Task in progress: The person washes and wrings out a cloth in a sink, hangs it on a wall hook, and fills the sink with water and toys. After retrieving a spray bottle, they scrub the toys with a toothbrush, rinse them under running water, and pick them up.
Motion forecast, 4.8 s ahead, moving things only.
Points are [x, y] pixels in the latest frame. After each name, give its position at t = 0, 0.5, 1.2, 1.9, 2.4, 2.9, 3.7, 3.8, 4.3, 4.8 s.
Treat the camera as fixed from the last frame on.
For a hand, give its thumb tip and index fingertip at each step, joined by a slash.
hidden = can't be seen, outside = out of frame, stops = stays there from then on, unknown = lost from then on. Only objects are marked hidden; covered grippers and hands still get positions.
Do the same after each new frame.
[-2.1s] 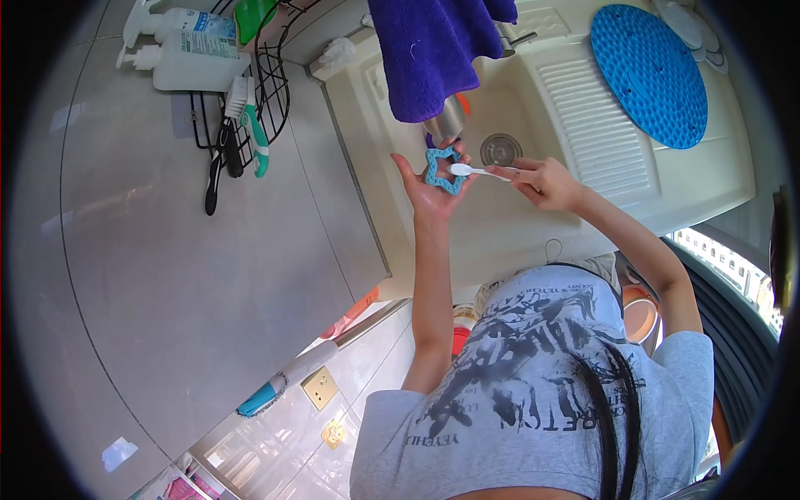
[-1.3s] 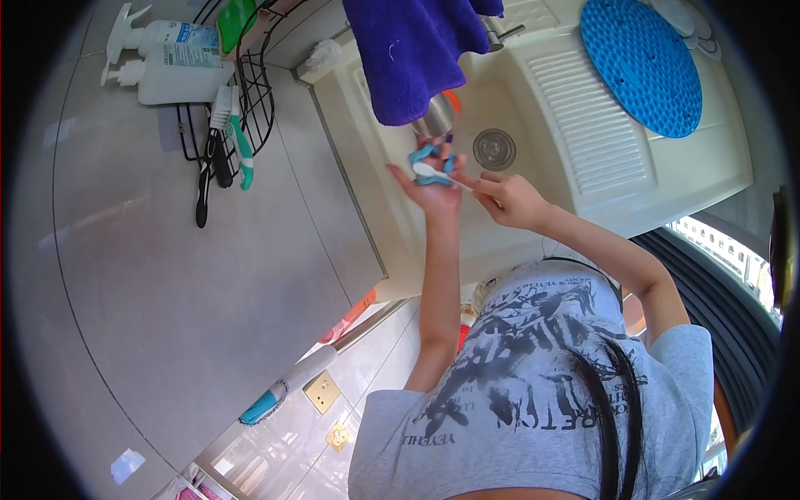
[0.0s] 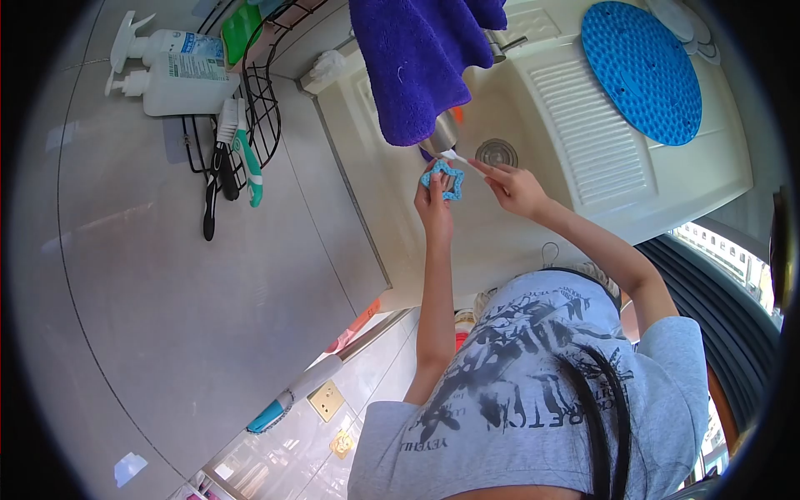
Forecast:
blue star-shaped teething toy: [444, 180] [456, 183] [572, 165] [581, 164] [581, 164] [581, 165] [580, 166] [580, 163] [582, 168] [583, 162]
white toothbrush: [479, 169] [499, 170] [611, 164] [607, 172] [610, 171] [611, 185] [609, 185] [607, 181] [616, 174] [604, 173]
left hand: [434, 175]/[436, 162] [449, 169]/[455, 168] [578, 163]/[571, 154] [592, 176]/[576, 145] [592, 179]/[576, 145] [590, 179]/[574, 146] [590, 181]/[577, 147] [583, 185]/[572, 146] [586, 185]/[591, 145] [591, 181]/[583, 142]
right hand: [493, 184]/[474, 161] [519, 183]/[494, 164] [615, 183]/[613, 163] [613, 191]/[608, 167] [616, 190]/[611, 164] [618, 204]/[611, 180] [614, 204]/[609, 180] [612, 200]/[608, 176] [617, 193]/[617, 170] [606, 191]/[606, 167]

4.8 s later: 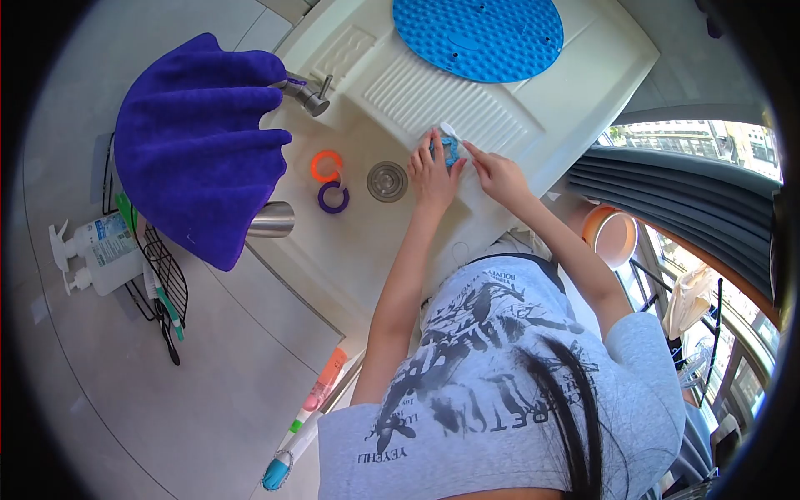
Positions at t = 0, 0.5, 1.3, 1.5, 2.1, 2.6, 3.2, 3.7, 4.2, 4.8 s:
blue star-shaped teething toy: [445, 150] [446, 148] [413, 167] [405, 171] [433, 164] [376, 183] [372, 208] [369, 223] [345, 215] [343, 212]
white toothbrush: [470, 149] [485, 169] [448, 181] [441, 179] [449, 157] [408, 188] [415, 204] [388, 183] [368, 219] [362, 209]
left hand: [463, 162]/[435, 133] [462, 156]/[428, 130] [395, 149]/[416, 154] [380, 148]/[403, 156] [416, 143]/[429, 161] [357, 168]/[378, 179] [394, 228]/[378, 207] [370, 209]/[365, 211] [357, 203]/[348, 205] [350, 203]/[348, 212]
right hand: [481, 165]/[468, 142] [495, 184]/[485, 164] [463, 198]/[445, 177] [456, 199]/[439, 176] [464, 177]/[446, 153] [427, 200]/[404, 184] [423, 209]/[406, 198] [395, 190]/[381, 178] [384, 226]/[362, 215] [373, 218]/[350, 204]

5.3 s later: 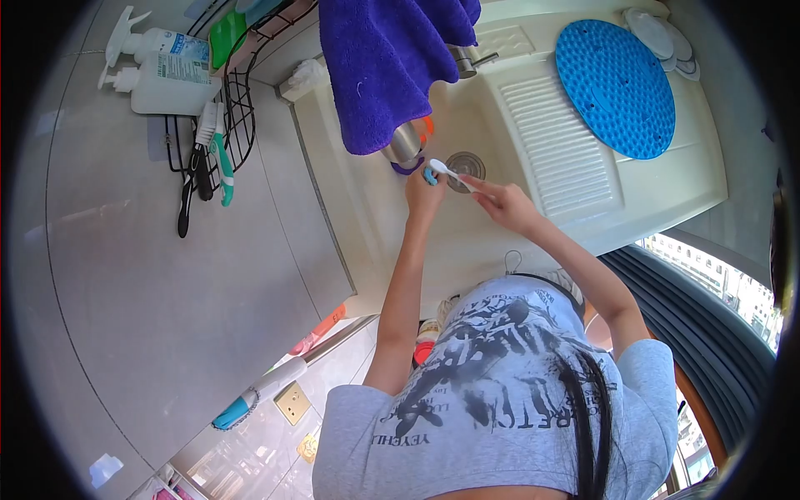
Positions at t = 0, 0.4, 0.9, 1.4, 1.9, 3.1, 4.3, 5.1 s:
blue star-shaped teething toy: [429, 176] [421, 169] [416, 169] [431, 177] [409, 206] [421, 194] [416, 188] [404, 197]
white toothbrush: [465, 184] [458, 196] [457, 195] [457, 197] [474, 210] [450, 198] [463, 189] [466, 220]
left hand: [439, 173]/[436, 172] [436, 173]/[430, 174] [429, 171]/[425, 173] [443, 180]/[438, 182] [417, 203]/[410, 213] [428, 198]/[426, 147] [428, 196]/[419, 153] [366, 192]/[395, 163]
right hand: [477, 203]/[463, 179] [469, 208]/[453, 184] [468, 208]/[453, 184] [472, 210]/[454, 191] [484, 219]/[469, 204] [469, 213]/[446, 186] [480, 207]/[458, 182] [481, 224]/[460, 213]

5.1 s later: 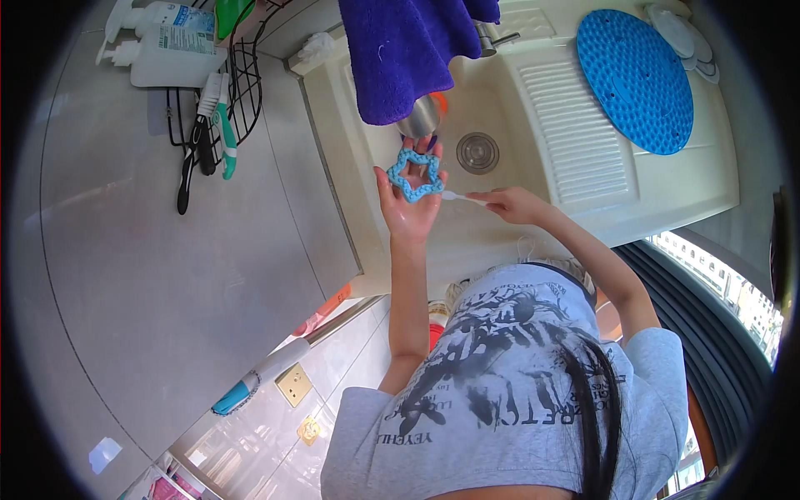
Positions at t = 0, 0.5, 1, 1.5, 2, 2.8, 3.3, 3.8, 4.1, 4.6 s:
blue star-shaped teething toy: [416, 175] [422, 180] [421, 173] [424, 174] [434, 185] [449, 191] [436, 190] [418, 187] [416, 183] [412, 181]
white toothbrush: [479, 203] [487, 206] [482, 188] [473, 191] [479, 152] [488, 152] [469, 183] [475, 175] [477, 182] [462, 177]
left hand: [377, 168]/[408, 139] [392, 162]/[416, 152] [397, 162]/[410, 145] [407, 169]/[420, 138] [416, 183]/[433, 144] [447, 181]/[451, 160] [441, 180]/[432, 159] [416, 173]/[418, 165] [413, 167]/[416, 163] [406, 168]/[409, 163]
right hand: [493, 207]/[472, 195] [506, 216]/[482, 199] [501, 214]/[473, 193] [496, 209]/[471, 187] [474, 176]/[469, 175] [478, 171]/[475, 176] [482, 203]/[467, 183] [485, 189]/[474, 167] [490, 192]/[471, 170] [482, 189]/[461, 166]

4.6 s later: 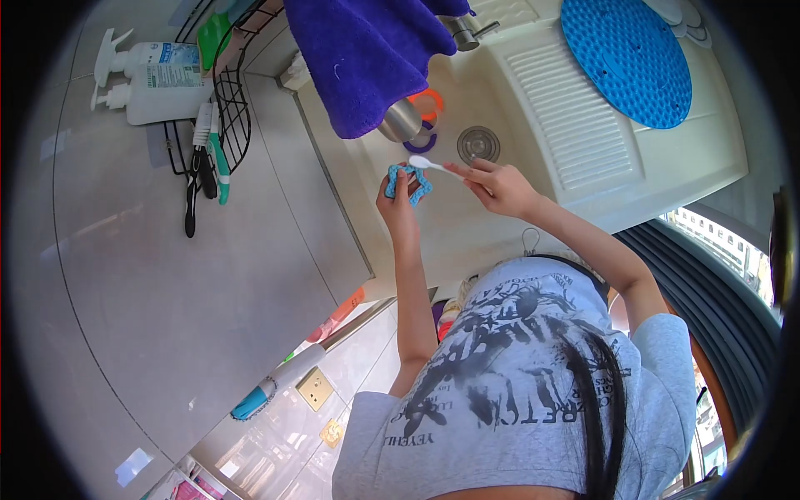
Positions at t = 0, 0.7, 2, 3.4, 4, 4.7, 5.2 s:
blue star-shaped teething toy: [408, 184] [407, 180] [417, 183] [410, 173] [458, 179] [482, 200] [533, 164]
white toothbrush: [455, 175] [471, 172] [485, 191] [467, 191] [529, 182] stops
left hand: [399, 171]/[404, 166] [401, 167]/[404, 161] [408, 169]/[416, 163] [403, 162]/[407, 156] [454, 180]/[455, 159] [481, 200]/[488, 193] [457, 172]/[457, 163]
right hand: [477, 184]/[452, 164] [483, 182]/[461, 162] [507, 204]/[480, 183] [489, 199]/[466, 179] [537, 191]/[528, 174] stops

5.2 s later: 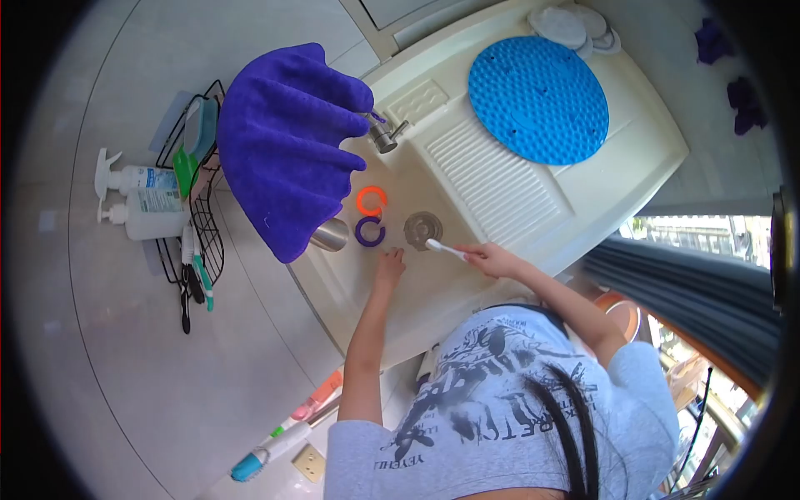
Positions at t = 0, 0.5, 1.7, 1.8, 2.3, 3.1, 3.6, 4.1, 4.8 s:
blue star-shaped teething toy: [468, 233] [513, 175] [524, 174] [524, 174] [524, 174] [524, 174] [524, 174] [524, 174] hidden
linked orange and purple ring toy: [371, 216] [371, 216] [377, 194] [389, 199] [397, 207] [396, 218] [361, 197] [374, 197] [399, 236]
left hand: [403, 255]/[403, 246] [514, 188]/[516, 155] [389, 210]/[372, 197] [409, 230]/[406, 209] [397, 232]/[393, 222] [426, 239]/[425, 223] [385, 211]/[376, 196] [405, 204]/[402, 190] [394, 239]/[387, 222]

